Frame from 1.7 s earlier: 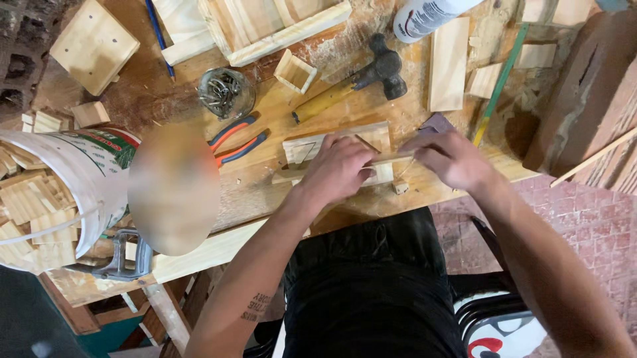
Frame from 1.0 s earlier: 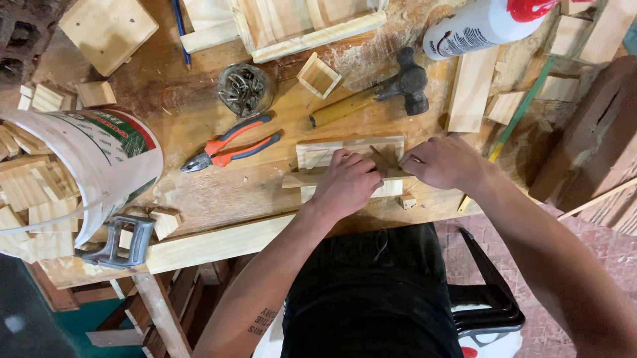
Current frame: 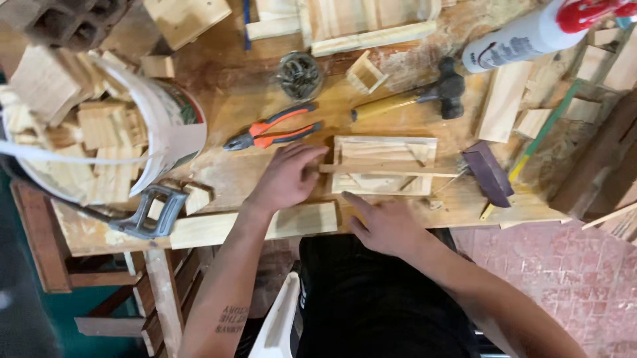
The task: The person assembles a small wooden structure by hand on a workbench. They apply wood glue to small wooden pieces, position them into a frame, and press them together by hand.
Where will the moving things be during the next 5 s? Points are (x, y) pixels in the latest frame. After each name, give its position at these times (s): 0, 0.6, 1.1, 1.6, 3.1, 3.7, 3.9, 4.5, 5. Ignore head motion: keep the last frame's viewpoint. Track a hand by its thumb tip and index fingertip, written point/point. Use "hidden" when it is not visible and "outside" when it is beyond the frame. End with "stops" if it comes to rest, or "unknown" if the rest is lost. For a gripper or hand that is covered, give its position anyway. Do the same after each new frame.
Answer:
left hand: (316, 177)/(328, 151) (327, 179)/(339, 164) (327, 179)/(339, 165) (324, 179)/(338, 164) (329, 174)/(343, 167) (323, 173)/(342, 168) (325, 175)/(341, 168) (312, 175)/(320, 152) (319, 207)/(320, 193)
right hand: (354, 221)/(346, 195) (324, 207)/(338, 179) (324, 199)/(338, 179) (323, 200)/(339, 181) (342, 201)/(344, 177) (328, 200)/(338, 180) (336, 197)/(342, 180) (370, 220)/(366, 193) (468, 198)/(481, 175)

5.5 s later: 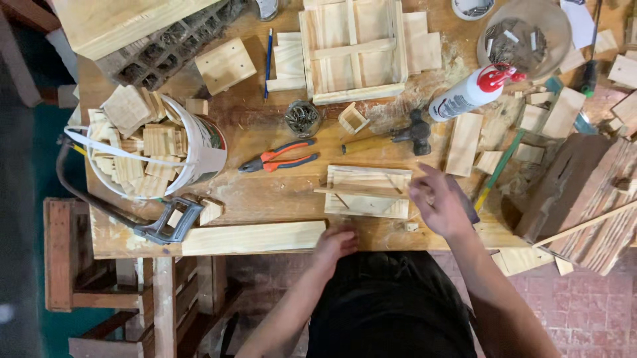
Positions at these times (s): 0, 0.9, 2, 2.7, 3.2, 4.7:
small wooden frame with divider and diagonal braces: (368, 192) (364, 195) (383, 203) (405, 203) (394, 202) (378, 198)
left hand: (354, 233)/(352, 227) (376, 232)/(354, 206) (369, 241)/(354, 209) (376, 223)/(367, 195) (368, 218)/(360, 192) (376, 238)/(367, 232)
right hand: (409, 193)/(417, 168) (372, 188)/(375, 155) (416, 206)/(420, 170) (455, 222)/(457, 188) (422, 222)/(442, 190) (395, 212)/(392, 202)

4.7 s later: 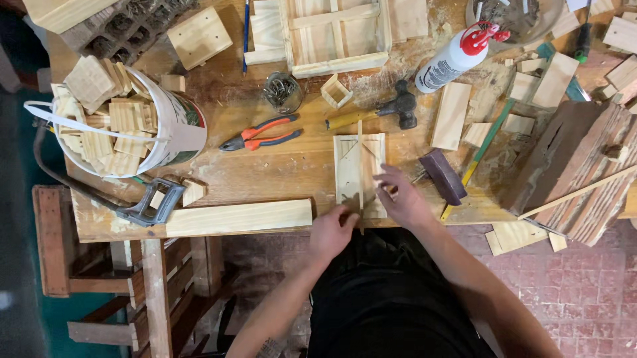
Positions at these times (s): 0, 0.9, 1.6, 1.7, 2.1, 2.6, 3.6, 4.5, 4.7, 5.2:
left hand: (360, 217)/(353, 211) (363, 218)/(360, 213) (363, 222)/(361, 215) (365, 221)/(362, 215) (365, 218)/(363, 213) (363, 222)/(364, 220) stops
right hand: (378, 190)/(375, 180) (362, 141)/(374, 121) (362, 140)/(377, 122) (359, 139)/(374, 124) (358, 139)/(375, 122) (358, 138)/(375, 124) stops

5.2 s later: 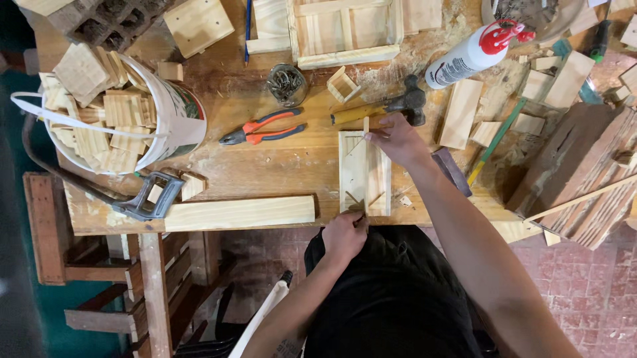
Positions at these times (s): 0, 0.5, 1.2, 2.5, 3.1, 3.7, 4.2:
left hand: (367, 221)/(365, 217) (365, 220)/(364, 216) (365, 222)/(363, 215) (363, 221)/(363, 215) (367, 221)/(367, 218) (358, 207)/(354, 203) (347, 194)/(339, 175)
right hand: (365, 138)/(381, 124) (368, 135)/(381, 124) (367, 137)/(381, 125) (374, 137)/(386, 124) (369, 137)/(385, 124) (380, 135)/(394, 130) (387, 176)/(406, 153)

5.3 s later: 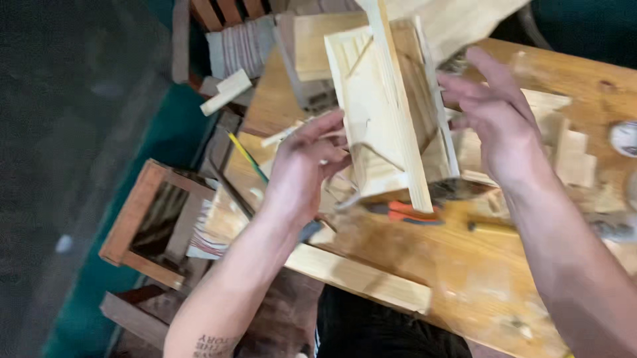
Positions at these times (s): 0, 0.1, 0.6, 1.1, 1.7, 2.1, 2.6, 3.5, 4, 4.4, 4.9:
small wooden frame with divider and diagonal braces: (390, 109) (362, 78) (295, 61) (284, 51) (294, 57) stops
small angled wooden block: (570, 295) (570, 295) (570, 295) (570, 295) (570, 295) (570, 295) (570, 295) (570, 295) (570, 295) (578, 293) (610, 334)
left hand: (338, 158)/(354, 115) (309, 120)/(321, 87) (259, 81)/(265, 68) (260, 73)/(263, 63) (226, 71)/(224, 59) (204, 160)/(200, 138) (370, 330)/(374, 303) outside/(484, 349) (562, 323)/(568, 311) (574, 309)/(582, 282) (588, 335)/(616, 327)
right hand: (471, 104)/(467, 54) (434, 66)/(430, 23) (299, 17)/(319, 10) (261, 1)/(284, 4) outside (385, 148)/(344, 154) (460, 318)/(417, 321) outside outside outside outside/(605, 342)

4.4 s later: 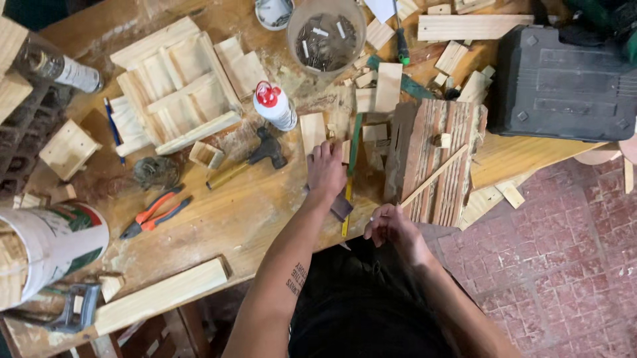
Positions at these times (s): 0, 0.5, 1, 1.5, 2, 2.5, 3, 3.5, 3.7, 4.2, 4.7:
small angled wooden block: (342, 151) (342, 181) (312, 205) (303, 209) (305, 213) (302, 209) (310, 208) (308, 212) (306, 209) (309, 208) (328, 157)
left hand: (345, 168)/(338, 141) (329, 196)/(336, 175) (307, 227)/(311, 196) (302, 230)/(292, 195) (301, 235)/(294, 203) (298, 223)/(290, 197) (302, 218)/(306, 210) (295, 221)/(297, 221) (291, 214)/(294, 211) (293, 209)/(299, 206) (288, 225)/(286, 216)
right hand: (402, 206)/(374, 220) (369, 186)/(342, 192) (352, 190)/(331, 193) (314, 244)/(306, 215) (342, 210)/(316, 220) (317, 247)/(309, 219) (311, 257)/(304, 236) (323, 236)/(304, 232) (332, 232)/(319, 218) (320, 223)/(327, 199) (338, 164)/(358, 152)

